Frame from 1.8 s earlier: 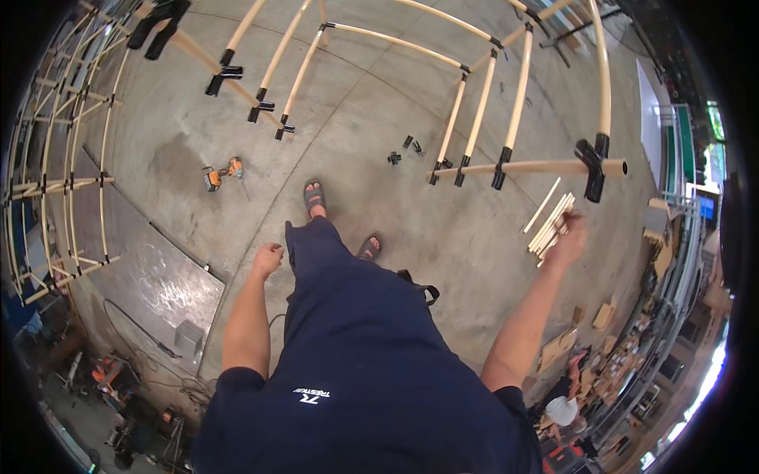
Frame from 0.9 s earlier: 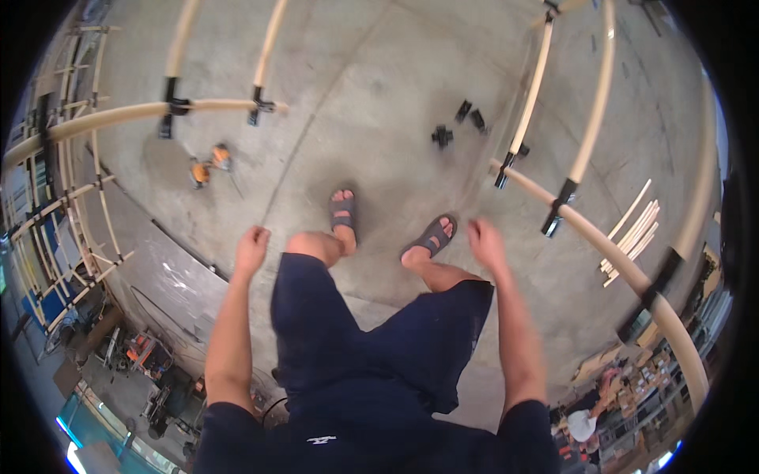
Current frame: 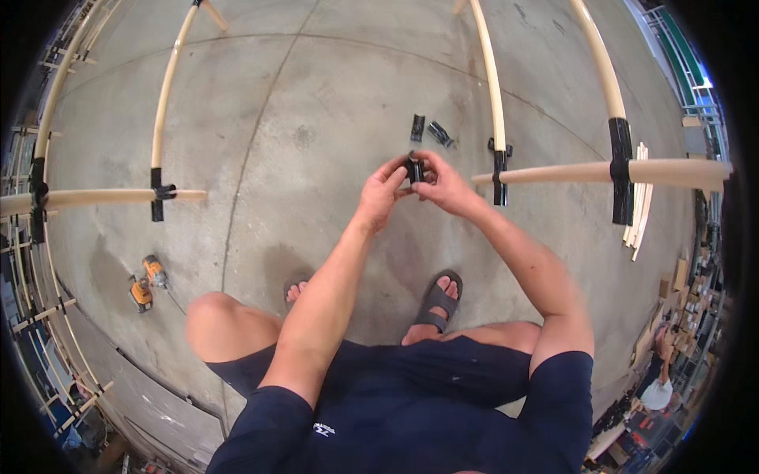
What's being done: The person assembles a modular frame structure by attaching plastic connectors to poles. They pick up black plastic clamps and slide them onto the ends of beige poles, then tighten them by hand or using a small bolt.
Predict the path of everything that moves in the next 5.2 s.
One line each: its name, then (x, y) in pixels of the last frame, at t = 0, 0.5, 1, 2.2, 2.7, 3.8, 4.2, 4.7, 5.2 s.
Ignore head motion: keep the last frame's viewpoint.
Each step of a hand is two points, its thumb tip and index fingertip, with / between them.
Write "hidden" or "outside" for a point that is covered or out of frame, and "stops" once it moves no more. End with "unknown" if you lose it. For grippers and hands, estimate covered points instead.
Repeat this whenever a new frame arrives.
black two-piece pipe clamp: (414, 169) (395, 182) (390, 171) (412, 136) (429, 129) hidden hidden hidden hidden
left hand: (403, 169)/(407, 156) (385, 178)/(388, 169) (381, 169)/(385, 156) (409, 153)/(403, 128) (417, 207)/(411, 176) unknown
right hand: (414, 187)/(413, 157) (405, 200)/(401, 154) (402, 187)/(400, 146) (420, 141)/(415, 115) (436, 216)/(426, 174) unknown

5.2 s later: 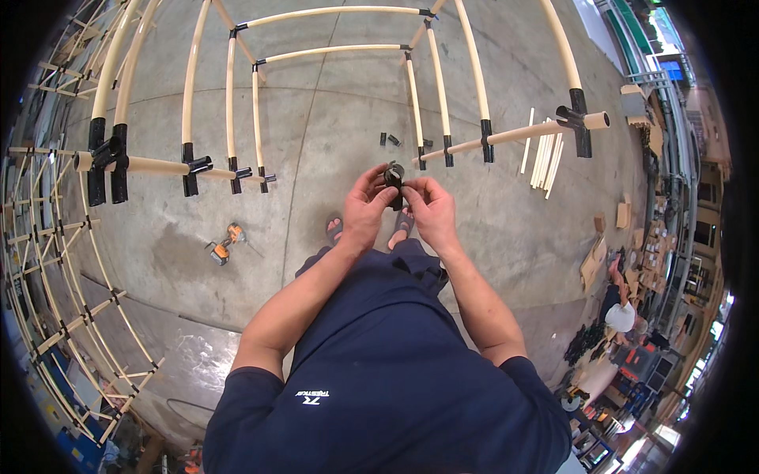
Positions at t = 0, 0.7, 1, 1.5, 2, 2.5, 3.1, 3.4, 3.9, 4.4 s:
black two-piece pipe clamp: (394, 181) (400, 185) (403, 181) (412, 185) (403, 183) (408, 186) (400, 185) (397, 181) (452, 190) (484, 161)
left hand: (395, 191)/(386, 166) (399, 192)/(392, 168) (400, 187)/(396, 172) (405, 189)/(404, 185) (396, 187)/(395, 183) (400, 189)/(398, 186) (390, 187)/(391, 182) (388, 183)/(390, 179) (448, 193)/(445, 188) (484, 173)/(478, 163)
right hand: (405, 189)/(405, 187) (412, 191)/(413, 186) (415, 195)/(414, 188) (423, 200)/(422, 192) (415, 198)/(415, 191) (413, 205)/(415, 198) (417, 195)/(416, 187) (438, 191)/(427, 190) (455, 195)/(449, 189) (488, 165)/(481, 169)

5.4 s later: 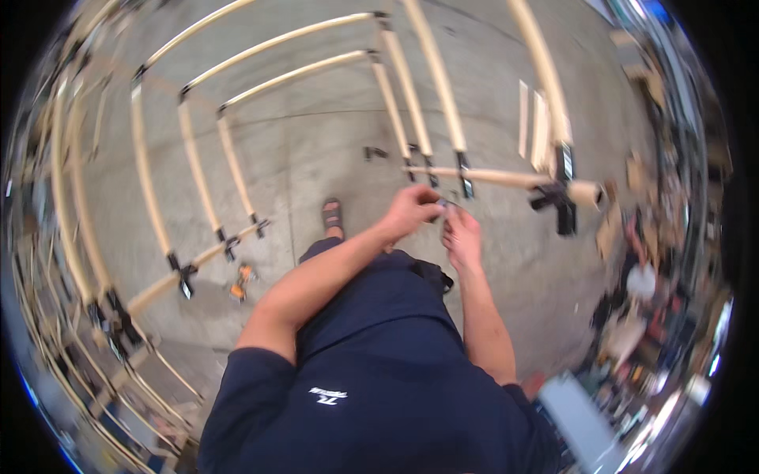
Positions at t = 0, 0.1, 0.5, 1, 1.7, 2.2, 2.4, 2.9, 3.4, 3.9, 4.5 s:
black two-piece pipe clamp: (442, 206) (451, 205) (453, 205) (438, 183) (456, 190) (452, 179) (457, 182) (459, 183) (458, 183) (454, 182) (450, 181)
left hand: (441, 209)/(439, 203) (447, 212)/(446, 206) (440, 190)/(442, 183) (445, 178)/(449, 170) (453, 185)/(453, 179) (438, 180)/(436, 171) (453, 185)/(448, 175) (454, 192)/(452, 177) (452, 200)/(450, 181) (449, 196)/(448, 175) (445, 197)/(443, 179)
right hand: (450, 206)/(444, 212) (455, 208)/(447, 208) (464, 208)/(455, 204) (441, 188)/(435, 180) (460, 196)/(457, 193) (461, 189)/(460, 188) (461, 191)/(457, 188) (464, 194)/(461, 195) (467, 193)/(460, 192) (463, 194)/(456, 192) (462, 192)/(451, 193)

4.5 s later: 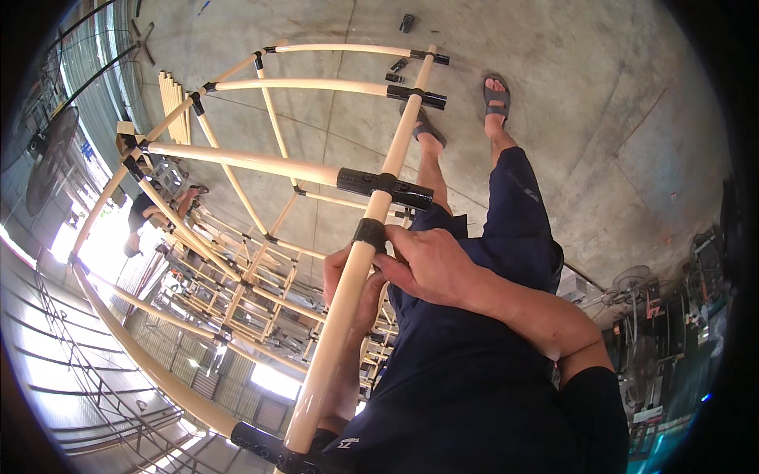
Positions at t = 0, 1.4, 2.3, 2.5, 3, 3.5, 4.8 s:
black two-piece pipe clamp: (370, 233) (368, 178) (347, 174) (347, 172) (361, 168) (373, 162) (440, 84)
left hand: (380, 268)/(361, 250) (386, 242)/(368, 221) (339, 231)/(349, 215) (341, 231)/(351, 217) (351, 219)/(359, 199) (352, 211)/(361, 191) (403, 230)/(407, 229)
right hand: (377, 262)/(388, 241) (398, 230)/(391, 217) (384, 234)/(384, 222) (385, 229)/(388, 222) (381, 230)/(388, 223) (391, 221)/(396, 212) (540, 204)/(552, 198)

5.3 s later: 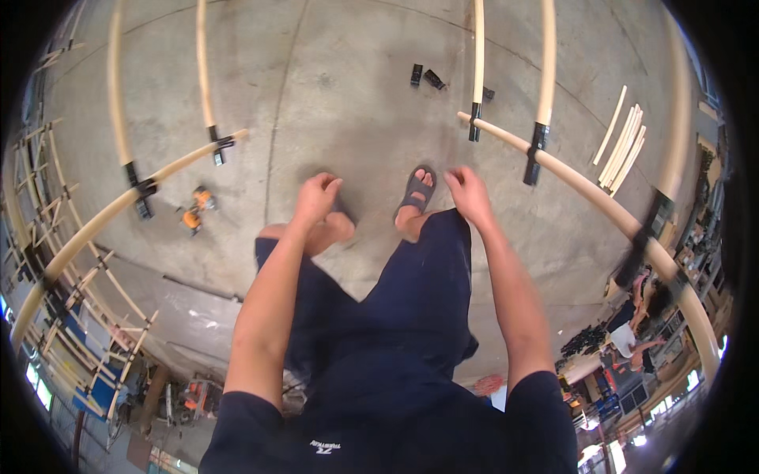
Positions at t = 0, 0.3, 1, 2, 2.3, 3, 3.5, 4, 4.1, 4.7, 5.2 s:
black clamp half: (416, 75) (416, 75) (386, 105) (383, 152) (389, 157) (306, 117) (319, 126) (282, 150) (295, 163) (340, 181) (352, 244)
black clamp half: (434, 79) (434, 79) (434, 79) (396, 132) (397, 137) (332, 105) (331, 120) (288, 140) hidden hidden hidden
black clamp half: (487, 94) (487, 94) (487, 94) hidden hidden (506, 98) (493, 105) hidden hidden hidden hidden
left hand: (343, 179)/(339, 180) (394, 112)/(392, 95) (387, 105)/(388, 105) (397, 144)/(397, 137) (402, 153)/(403, 140) (330, 110)/(331, 105) (336, 121)/(335, 122) (297, 142)/(297, 144) (305, 157)/(305, 157) (338, 187)/(337, 184) (352, 244)/(351, 240)
right hand: (451, 178)/(455, 178) (434, 156)/(436, 155) (428, 114)/(432, 103) (479, 114)/(481, 110) (474, 127)/(476, 122) (497, 99)/(502, 102) (441, 147)/(441, 143) (424, 187)/(424, 181) (428, 191)/(431, 183) (447, 147)/(447, 144) (406, 104)/(406, 99)

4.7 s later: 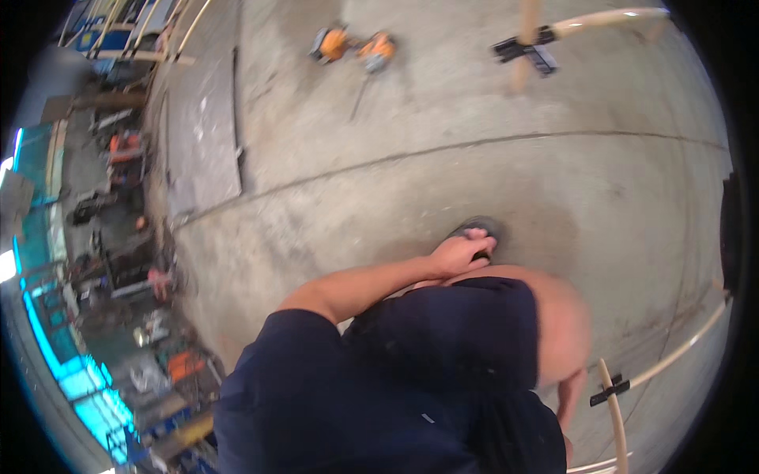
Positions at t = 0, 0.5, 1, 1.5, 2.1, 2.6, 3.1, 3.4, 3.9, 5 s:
black clamp half: (482, 254) (388, 297) (515, 192) hidden hidden hidden hidden hidden hidden hidden
left hand: (479, 260)/(479, 254) (392, 302)/(394, 296) (534, 217)/(521, 206) (623, 401)/(633, 391) (559, 301)/(566, 288) (550, 288)/(555, 277) (498, 310)/(501, 303) (398, 419)/(412, 392) (181, 252)/(179, 251) outside
right hand: (568, 358)/(569, 354) (625, 305)/(627, 300) (565, 344)/(580, 318) (562, 339)/(574, 317) (562, 356)/(583, 342) (555, 335)/(571, 323) (512, 347)/(521, 345) (439, 436)/(456, 427) (597, 419)/(588, 420) unknown

